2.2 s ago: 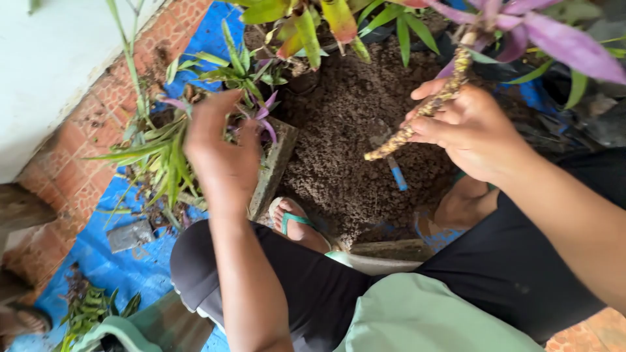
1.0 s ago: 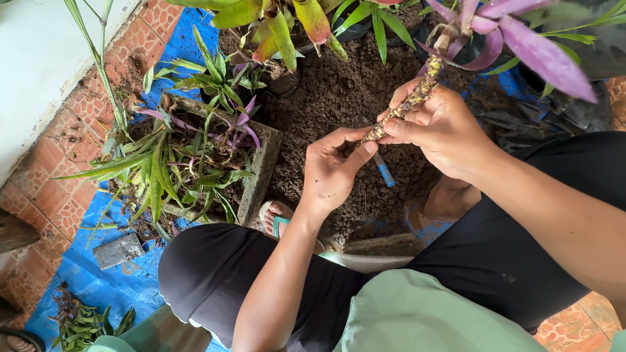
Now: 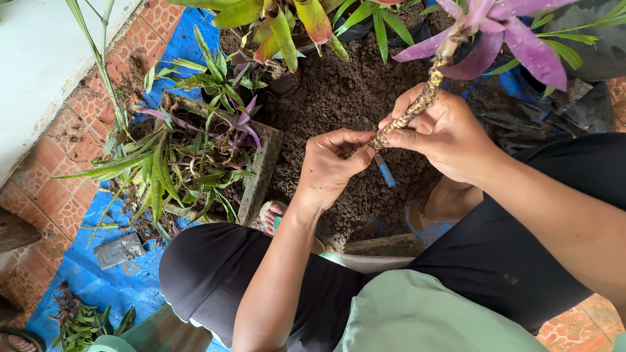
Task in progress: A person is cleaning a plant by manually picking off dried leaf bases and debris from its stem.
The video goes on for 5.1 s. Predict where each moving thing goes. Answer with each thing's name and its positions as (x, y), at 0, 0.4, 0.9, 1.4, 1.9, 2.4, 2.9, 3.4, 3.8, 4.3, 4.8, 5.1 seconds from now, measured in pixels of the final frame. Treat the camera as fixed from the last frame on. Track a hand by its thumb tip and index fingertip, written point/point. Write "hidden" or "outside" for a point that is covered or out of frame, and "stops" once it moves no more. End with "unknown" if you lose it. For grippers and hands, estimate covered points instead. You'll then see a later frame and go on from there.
purple-and-green leaved plant with long knobby stem: (437, 72) (439, 72) (437, 69) (441, 71) (449, 60) (442, 62) (435, 65) (425, 74) (432, 84) (441, 86) (438, 85) (433, 87)
left hand: (373, 153)/(371, 137) (377, 149)/(371, 133) (375, 150)/(371, 136) (357, 131)/(370, 137) (366, 149)/(360, 131) (340, 127)/(349, 133) (294, 125)/(280, 107) (376, 136)/(368, 118) (379, 138)/(371, 120) (381, 134)/(374, 124) (361, 125)/(372, 123) (378, 136)/(372, 124)
right hand: (389, 136)/(397, 117) (388, 136)/(395, 118) (387, 138)/(393, 120) (389, 141)/(399, 126) (402, 118)/(410, 102) (403, 128)/(407, 107) (398, 128)/(400, 108) (391, 116)/(382, 112) (384, 114)/(395, 129) (383, 115)/(393, 131) (381, 115)/(404, 136) (380, 120)/(392, 132)

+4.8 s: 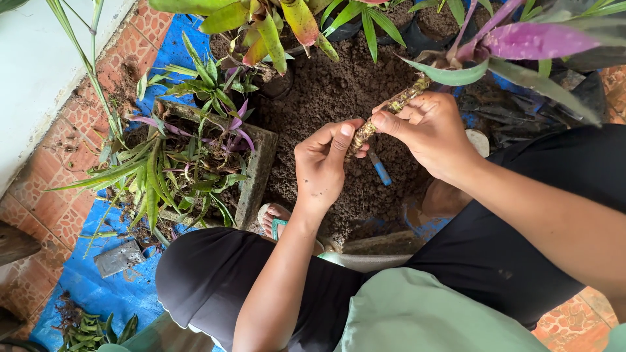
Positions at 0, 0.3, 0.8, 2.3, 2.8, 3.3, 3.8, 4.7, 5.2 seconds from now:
purple-and-green leaved plant with long knobby stem: (423, 83) (418, 86) (404, 78) (418, 74) (406, 70) (410, 81) (401, 91) (395, 91) (402, 78)
left hand: (349, 126)/(360, 124) (366, 136)/(360, 125) (339, 117)/(359, 126) (184, 153)/(167, 116) (375, 163)/(351, 114) (366, 139)/(358, 125) (354, 144)/(357, 136) (356, 143)/(362, 141) (362, 142)/(361, 133)
right hand: (367, 116)/(391, 135) (367, 120)/(381, 132) (372, 123)/(366, 118) (392, 115)/(388, 104) (378, 113)/(375, 101) (374, 118)/(372, 111) (365, 131)/(369, 126) (370, 134)/(369, 126) (378, 121)/(374, 114)

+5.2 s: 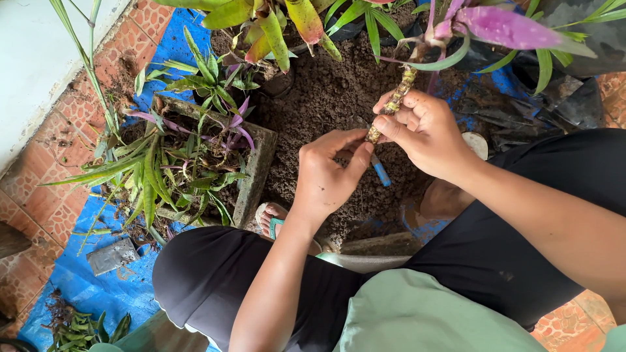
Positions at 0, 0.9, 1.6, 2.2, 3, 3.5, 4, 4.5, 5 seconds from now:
purple-and-green leaved plant with long knobby stem: (408, 78) (401, 81) (406, 82) (412, 85) (414, 89) (411, 93) (417, 86) (421, 87) (425, 94)
left hand: (366, 141)/(366, 132) (352, 141)/(359, 140) (370, 164)/(357, 132) (367, 147)/(364, 134) (350, 137)/(363, 135) (355, 145)/(362, 148) (369, 140)/(360, 136) (296, 119)/(306, 132) (357, 137)/(349, 125)
right hand: (382, 121)/(377, 114) (379, 126)/(371, 110) (378, 130)/(372, 106) (376, 135)/(387, 119) (377, 136)/(387, 120) (377, 145)/(384, 125) (378, 134)/(388, 114) (379, 134)/(386, 113) (378, 125)/(380, 104)

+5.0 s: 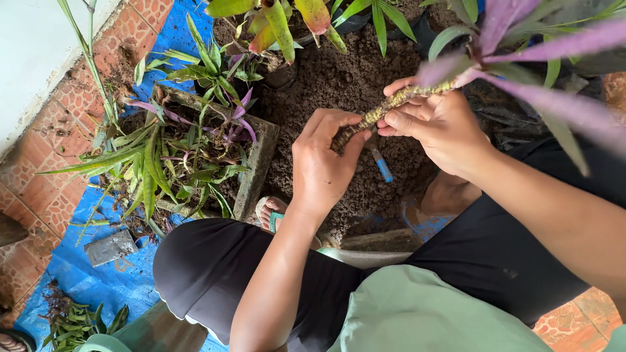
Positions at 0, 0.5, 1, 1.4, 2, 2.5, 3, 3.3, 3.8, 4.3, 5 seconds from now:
purple-and-green leaved plant with long knobby stem: (436, 87) (442, 95) (447, 93) (448, 95) (453, 90) (447, 94) (435, 101) (438, 101) (448, 95) (436, 96) (449, 91)
left hand: (365, 130)/(357, 117) (378, 131)/(369, 126) (355, 119)/(369, 126) (369, 137)/(367, 129) (368, 137)/(365, 126) (360, 134)/(366, 128) (358, 136)/(365, 128) (353, 133)/(363, 130) (358, 137)/(362, 130) (367, 137)/(368, 131) (356, 130)/(365, 125)
right hand: (386, 118)/(388, 96) (386, 118)/(396, 102) (390, 118)/(400, 102) (385, 118)/(396, 103) (394, 114)/(402, 95) (392, 117)/(397, 103) (384, 124)/(384, 114) (387, 124)/(389, 109) (392, 119)/(398, 104) (392, 122)/(397, 111) (392, 118)/(404, 98)

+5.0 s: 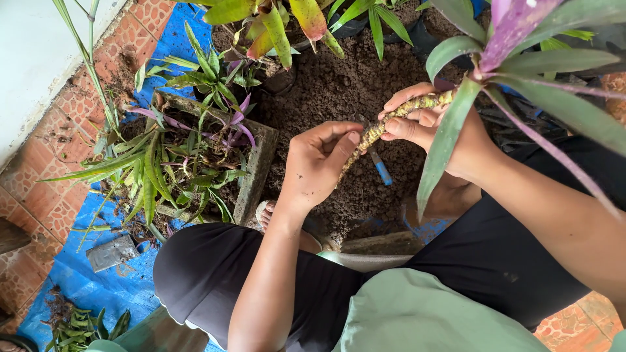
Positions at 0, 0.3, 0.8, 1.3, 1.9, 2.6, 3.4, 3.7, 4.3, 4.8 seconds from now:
purple-and-green leaved plant with long knobby stem: (444, 98) (439, 103) (435, 108) (446, 100) (443, 102) (443, 101) (448, 100) (443, 99) (440, 97) (435, 102)
left hand: (353, 137)/(362, 132) (353, 137)/(362, 136) (356, 141)/(368, 146) (344, 140)/(355, 140) (358, 155)/(362, 148) (351, 152)/(361, 146) (346, 145)/(352, 145) (352, 155)/(352, 139) (341, 156)/(354, 147) (346, 154)/(360, 146)
right hand: (388, 125)/(399, 104) (382, 135)/(392, 117) (379, 140)/(386, 126) (386, 130)/(394, 111) (389, 135)/(397, 116) (388, 133)/(397, 115) (388, 130)/(396, 113) (384, 129)/(392, 111) stops

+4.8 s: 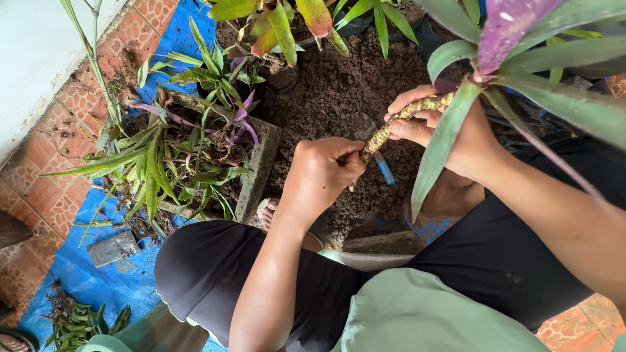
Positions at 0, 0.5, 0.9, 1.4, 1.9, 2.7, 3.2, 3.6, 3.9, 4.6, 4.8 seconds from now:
purple-and-green leaved plant with long knobby stem: (443, 101) (450, 92) (440, 98) (436, 97) (435, 92) (445, 95) (451, 96) (450, 97) (461, 92) (454, 95) (466, 89)
left hand: (351, 152)/(365, 143) (366, 155)/(361, 135) (365, 150)/(365, 139) (363, 148)/(368, 147) (352, 141)/(363, 149) (353, 154)/(355, 145) (353, 153)/(359, 146) (354, 150)/(363, 151) (351, 150)/(359, 149) (359, 158)/(361, 153) (354, 155)/(363, 152)
right hand: (390, 126)/(397, 110) (396, 123)/(406, 102) (392, 126)/(402, 111) (390, 127)/(400, 98) (399, 124)/(404, 112) (403, 117)/(409, 102) (404, 119)/(411, 103) (402, 124)/(405, 107) (408, 117)/(417, 102) (404, 119)/(414, 104) (408, 114)/(421, 97)

